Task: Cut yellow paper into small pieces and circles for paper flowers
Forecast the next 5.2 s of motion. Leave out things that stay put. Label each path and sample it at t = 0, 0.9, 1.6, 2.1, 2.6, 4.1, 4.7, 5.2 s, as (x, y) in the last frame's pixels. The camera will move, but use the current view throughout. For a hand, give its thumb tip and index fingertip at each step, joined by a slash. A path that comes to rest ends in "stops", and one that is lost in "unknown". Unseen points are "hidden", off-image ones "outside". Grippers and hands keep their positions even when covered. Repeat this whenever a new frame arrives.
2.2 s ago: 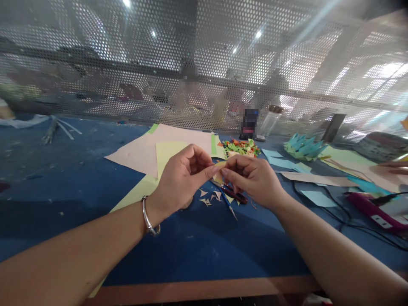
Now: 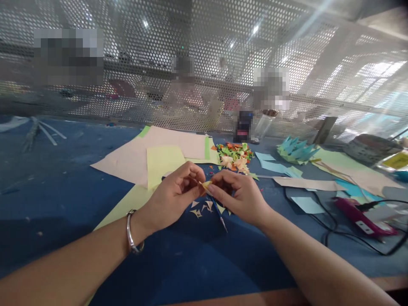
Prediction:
small folded yellow paper piece: (205, 185) (208, 183) (198, 176) (191, 172) (191, 171) (194, 171) stops
blue hot glue gun: hidden hidden (240, 184) (236, 179) (233, 168) (228, 158) (228, 158) (233, 160)
left hand: (209, 186)/(204, 184) (210, 187)/(205, 188) (198, 180)/(193, 179) (192, 176)/(187, 175) (192, 176)/(187, 175) (195, 179)/(190, 177) (194, 176)/(189, 175) (196, 175)/(189, 173)
right hand: (208, 188)/(211, 191) (207, 190)/(208, 180) (239, 180)/(245, 182) (231, 186)/(248, 189) (235, 176)/(242, 173) (234, 173)/(240, 165) (235, 173)/(241, 164) (238, 171)/(245, 166)

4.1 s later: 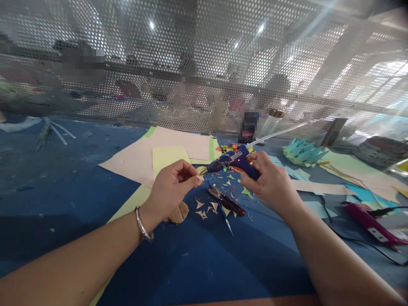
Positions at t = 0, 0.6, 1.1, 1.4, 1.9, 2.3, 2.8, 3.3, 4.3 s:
small folded yellow paper piece: (201, 172) (200, 171) (202, 170) (205, 174) (207, 181) (211, 190) (210, 193) (211, 192) (216, 194)
blue hot glue gun: (235, 159) (235, 159) (240, 161) (243, 169) (237, 181) hidden hidden hidden hidden
left hand: (202, 179)/(197, 178) (201, 177)/(196, 176) (203, 176)/(196, 174) (206, 181)/(201, 179) (211, 186)/(201, 181) (213, 192)/(206, 183) (214, 194)/(209, 182) (215, 195)/(208, 186) (218, 196)/(215, 189)
right hand: (241, 174)/(248, 166) (242, 175)/(249, 166) (245, 173)/(252, 168) (244, 176)/(250, 173) (237, 176)/(246, 180) (218, 196)/(218, 191) (220, 197)/(217, 199) (221, 198)/(216, 198) (223, 196)/(225, 201)

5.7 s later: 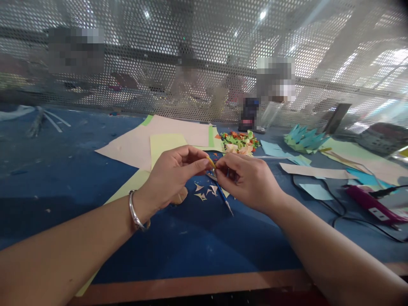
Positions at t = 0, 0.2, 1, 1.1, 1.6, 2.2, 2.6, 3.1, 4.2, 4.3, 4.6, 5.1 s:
left hand: (214, 161)/(210, 161) (215, 164)/(211, 161) (218, 170)/(214, 162) (219, 172)/(214, 162) (217, 173)/(212, 161) (217, 175)/(212, 162) (218, 176)/(215, 164) (217, 175)/(212, 164) (214, 169)/(207, 167) (214, 169)/(208, 165) (209, 169)/(208, 163) (208, 169)/(206, 165)
right hand: (221, 173)/(221, 176) (219, 174)/(218, 176) (219, 171)/(220, 174) (218, 171)/(221, 175) (219, 170)/(223, 175) (216, 170)/(220, 173) (217, 170)/(220, 174) (219, 169)/(220, 174) (216, 171)/(219, 175) (215, 172)/(218, 175) (214, 172)/(218, 176) (238, 156)/(242, 161)

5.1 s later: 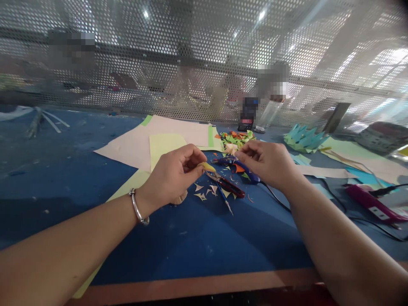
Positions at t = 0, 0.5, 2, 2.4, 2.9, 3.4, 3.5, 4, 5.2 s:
small folded yellow paper piece: (207, 167) (201, 159) (198, 170) (198, 172) (198, 172) (198, 173) (198, 173) (198, 173) (206, 169)
blue hot glue gun: (238, 166) (238, 162) (230, 147) (230, 147) (230, 147) (230, 147) (230, 147) (231, 147) (239, 165)
left hand: (207, 169)/(205, 165) (201, 163)/(198, 156) (195, 169)/(193, 168) (197, 170)/(194, 171) (197, 170)/(193, 171) (196, 171)/(194, 173) (195, 171)/(194, 173) (195, 171)/(194, 173) (205, 167)/(203, 168)
right hand: (237, 156)/(242, 161) (237, 169)/(253, 173) (236, 160)/(241, 151) (236, 161)/(241, 151) (236, 160)/(242, 152) (237, 160)/(243, 152) (237, 160)/(243, 151) (237, 160)/(242, 150) (238, 164)/(256, 170)

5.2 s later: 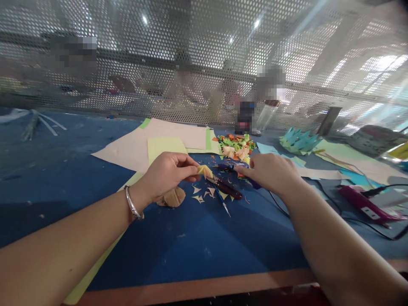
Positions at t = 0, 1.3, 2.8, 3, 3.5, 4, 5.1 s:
small folded yellow paper piece: (205, 172) (207, 172) hidden hidden hidden hidden (196, 182)
left hand: (204, 170)/(201, 171) (211, 174)/(206, 178) (208, 178)/(204, 180) (210, 184)/(209, 186) (209, 175)/(213, 174) (211, 182)/(216, 181) (184, 166)/(186, 168)
right hand: (236, 166)/(254, 172) (217, 174)/(215, 182) (211, 177)/(216, 186) (215, 181)/(216, 189) (206, 178)/(215, 189) (210, 183)/(217, 195) (215, 171)/(217, 178)

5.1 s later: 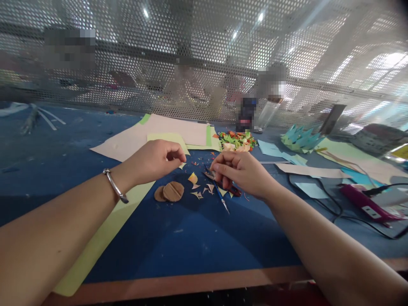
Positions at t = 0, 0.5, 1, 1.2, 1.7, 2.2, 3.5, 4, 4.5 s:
dark red-handled snips: (224, 184) (224, 184) (224, 184) (224, 184) (224, 184) (225, 183) (225, 176) (227, 176) (228, 168)
long yellow paper strip: (106, 224) (106, 224) (106, 224) (106, 224) (106, 224) (106, 224) (103, 226) (108, 225) (126, 189)
right hand: (213, 167)/(216, 174) (222, 174)/(224, 179) (222, 174)/(226, 180) (223, 177)/(227, 183) (224, 184)/(227, 186) (226, 184)/(228, 187) (228, 180)/(232, 182) (229, 180)/(232, 183) (229, 171)/(233, 174)

